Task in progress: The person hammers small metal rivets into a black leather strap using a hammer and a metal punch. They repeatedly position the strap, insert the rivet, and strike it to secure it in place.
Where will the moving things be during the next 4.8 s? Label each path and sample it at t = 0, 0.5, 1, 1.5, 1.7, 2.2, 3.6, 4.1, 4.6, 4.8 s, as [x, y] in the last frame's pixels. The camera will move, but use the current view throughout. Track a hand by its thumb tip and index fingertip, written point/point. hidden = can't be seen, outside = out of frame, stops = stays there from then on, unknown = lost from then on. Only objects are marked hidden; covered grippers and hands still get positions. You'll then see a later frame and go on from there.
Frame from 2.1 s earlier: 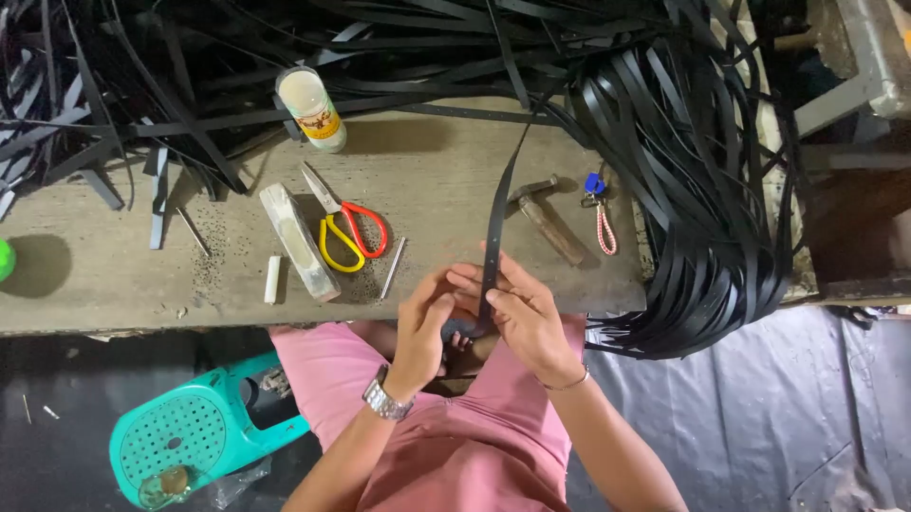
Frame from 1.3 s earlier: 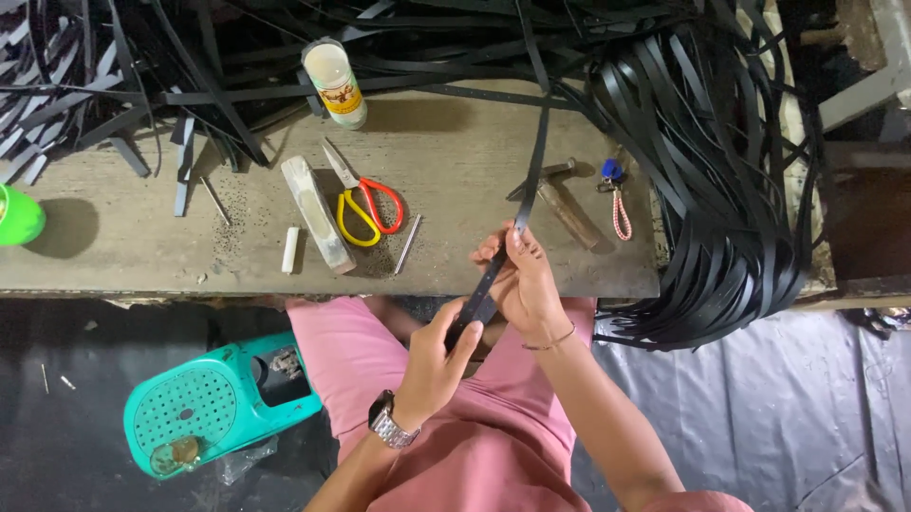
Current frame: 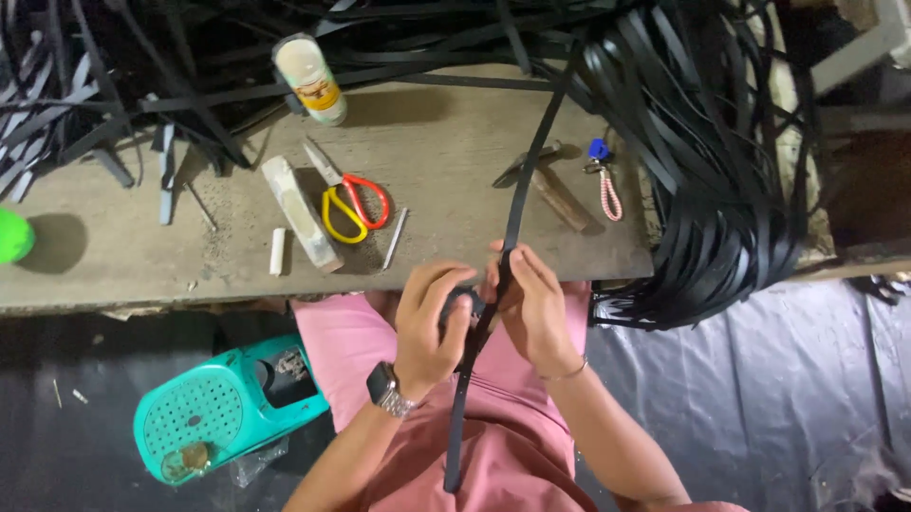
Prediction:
black leather strap: [515, 213] [492, 260] [636, 317] [399, 42] outside hidden hidden hidden hidden hidden
black leather strap: hidden hidden hidden hidden hidden hidden [668, 261] [614, 256] [612, 255] [607, 261]
left hand: [463, 293]/[473, 270] [572, 343]/[559, 321] [379, 249]/[436, 259] [54, 36]/outside outside [522, 221]/[541, 218] [599, 328]/[601, 328] [519, 334]/[522, 336] [518, 342]/[528, 348] [516, 339]/[518, 362]
right hand: [515, 252]/[493, 242] [518, 329]/[519, 323] [878, 348]/[855, 361] [743, 46]/[732, 103] outside [580, 189]/[583, 179] [618, 311]/[614, 316] [549, 314]/[532, 311] [561, 298]/[568, 310] [559, 297]/[565, 311]

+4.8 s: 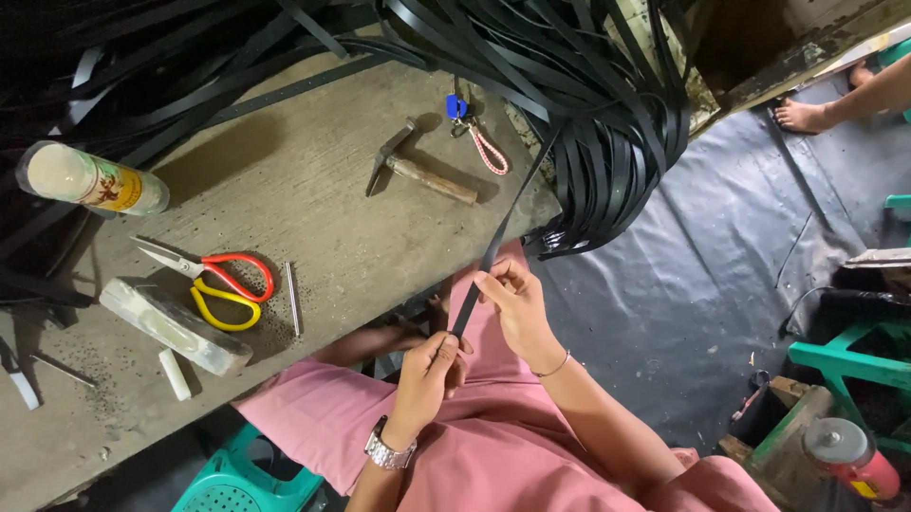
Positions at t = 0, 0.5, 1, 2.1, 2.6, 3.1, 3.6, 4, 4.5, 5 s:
black leather strap: [508, 218] [516, 222] [421, 342] outside hidden hidden hidden hidden hidden hidden
black leather strap: hidden hidden hidden hidden hidden hidden [598, 222] [578, 216] [560, 225] [491, 236]
left hand: [454, 338]/[467, 358] [454, 348]/[451, 336] [334, 482]/[332, 467] outside outside/[295, 507] [506, 290]/[514, 285] [529, 233]/[544, 236] [518, 232]/[532, 235] [526, 261]/[534, 250] [448, 345]/[429, 374]
right hand: [478, 275]/[490, 285] [527, 225]/[499, 220] [448, 269]/[436, 273] outside [359, 414]/[347, 411] [578, 259]/[573, 251] [583, 236]/[594, 230] [576, 240]/[566, 235] [534, 297]/[530, 290] [501, 272]/[477, 271]

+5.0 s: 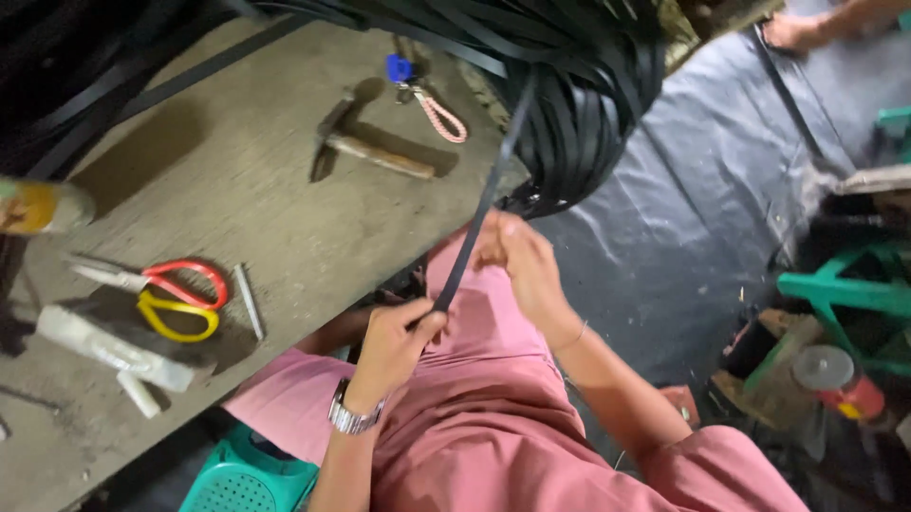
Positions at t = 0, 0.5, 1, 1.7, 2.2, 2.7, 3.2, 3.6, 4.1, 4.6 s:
black leather strap: [491, 185] [241, 213] [196, 182] [204, 169] [208, 175] [208, 180] [215, 188] stops
thin metal punch: [249, 302] [249, 302] [249, 302] [249, 302] [254, 275] [251, 267] [240, 265] [256, 260] stops
left hand: [455, 310]/[438, 341] [328, 401]/[355, 398] [336, 337]/[353, 364] [277, 311]/[280, 314] [265, 288]/[260, 296] [244, 266]/[243, 256] [224, 267]/[238, 261] [247, 261]/[254, 254] [261, 259]/[263, 254] [265, 261]/[268, 255]
right hand: [505, 224]/[478, 226] [170, 77]/[158, 81] [190, 65]/[199, 16] [286, 274]/[262, 236] [301, 296]/[266, 243] [314, 314]/[260, 243] [316, 306]/[256, 239] stops

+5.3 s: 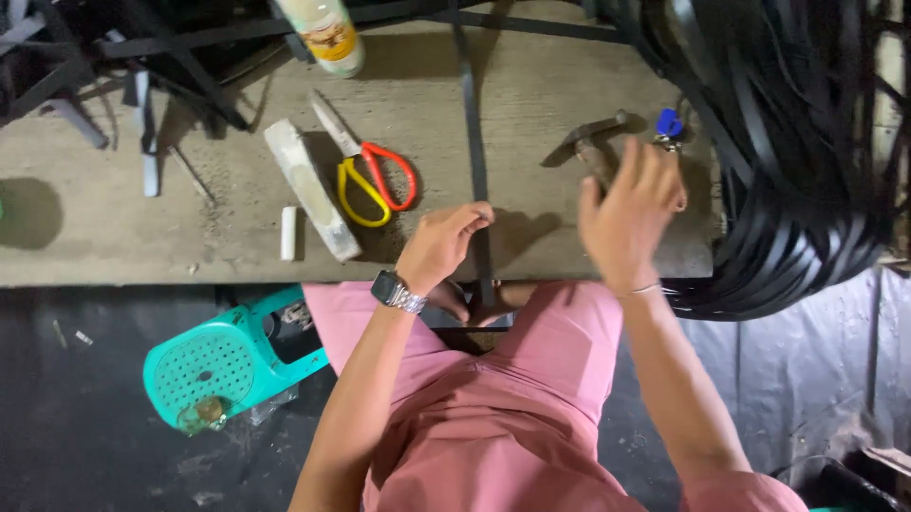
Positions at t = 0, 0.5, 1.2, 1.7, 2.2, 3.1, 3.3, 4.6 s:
thin metal punch: [484, 213] [489, 216] [487, 217] [487, 217] [466, 208] [479, 209] [483, 213] [486, 213]
wooden-handled hammer: [592, 156] [575, 203] [566, 208] [586, 182] [586, 182] [586, 182] [582, 171] [587, 179]
right hand: [590, 186]/[630, 141] [571, 230]/[593, 237] [567, 231]/[588, 229] [479, 239]/[478, 194] [472, 259]/[485, 206] [531, 213]/[544, 184] [582, 189]/[603, 170] [505, 222]/[515, 188]

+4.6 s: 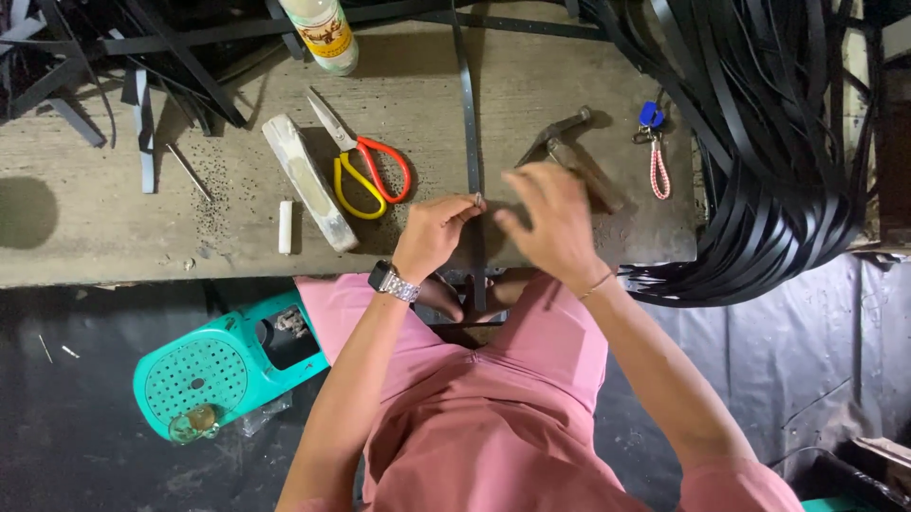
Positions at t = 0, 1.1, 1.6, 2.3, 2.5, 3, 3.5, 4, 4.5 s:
thin metal punch: [478, 201] [465, 196] [473, 204] [478, 205] [479, 207] [476, 205] [451, 194] [463, 195] [468, 198]
wooden-handled hammer: [574, 164] [574, 164] [567, 159] [557, 201] [533, 189] [574, 164] stops
left hand: [477, 206]/[483, 212] [470, 201]/[478, 203] [474, 207]/[478, 212] [475, 210]/[480, 215] [471, 211]/[478, 214] [472, 209]/[479, 214] [457, 191]/[463, 200] [468, 199]/[476, 205] [470, 202]/[477, 209]
right hand: [497, 210]/[505, 176] [469, 250]/[483, 200] [555, 189]/[582, 154] [547, 228]/[560, 220] [528, 212]/[550, 195] [488, 219]/[485, 182] [467, 243]/[477, 198] [467, 243]/[482, 200] [540, 184]/[573, 149]

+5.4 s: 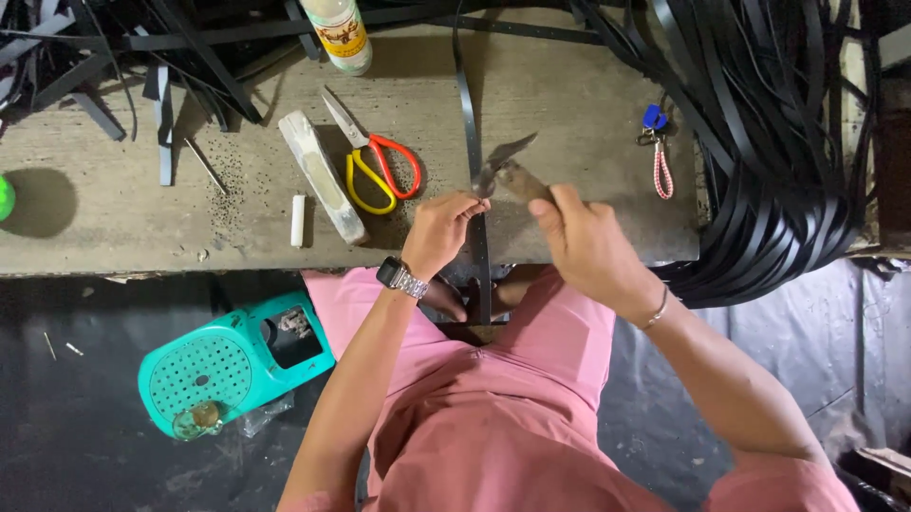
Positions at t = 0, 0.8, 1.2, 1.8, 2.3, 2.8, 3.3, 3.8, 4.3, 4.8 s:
thin metal punch: [483, 203] [468, 185] [459, 186] [465, 188] [475, 192] [475, 193] [478, 192] [453, 183] [464, 189] [470, 193]
wooden-handled hammer: [530, 188] [581, 159] [581, 159] [581, 159] [576, 152] [554, 196] [572, 156] [580, 156] stops
left hand: [479, 203]/[484, 208] [472, 193]/[475, 203] [464, 185]/[470, 193] [468, 192]/[476, 198] [470, 199]/[481, 200] [471, 199]/[479, 200] [473, 200]/[483, 204] [460, 186]/[473, 199] [467, 192]/[475, 199] [468, 200]/[480, 203]
right hand: [531, 209]/[549, 215] [473, 227]/[482, 192] [473, 238]/[480, 191] [473, 238]/[483, 196] [577, 167]/[590, 159] [560, 228]/[560, 215] [572, 175]/[585, 153] [473, 235]/[479, 200] [474, 244]/[483, 201] [549, 182]/[579, 147]

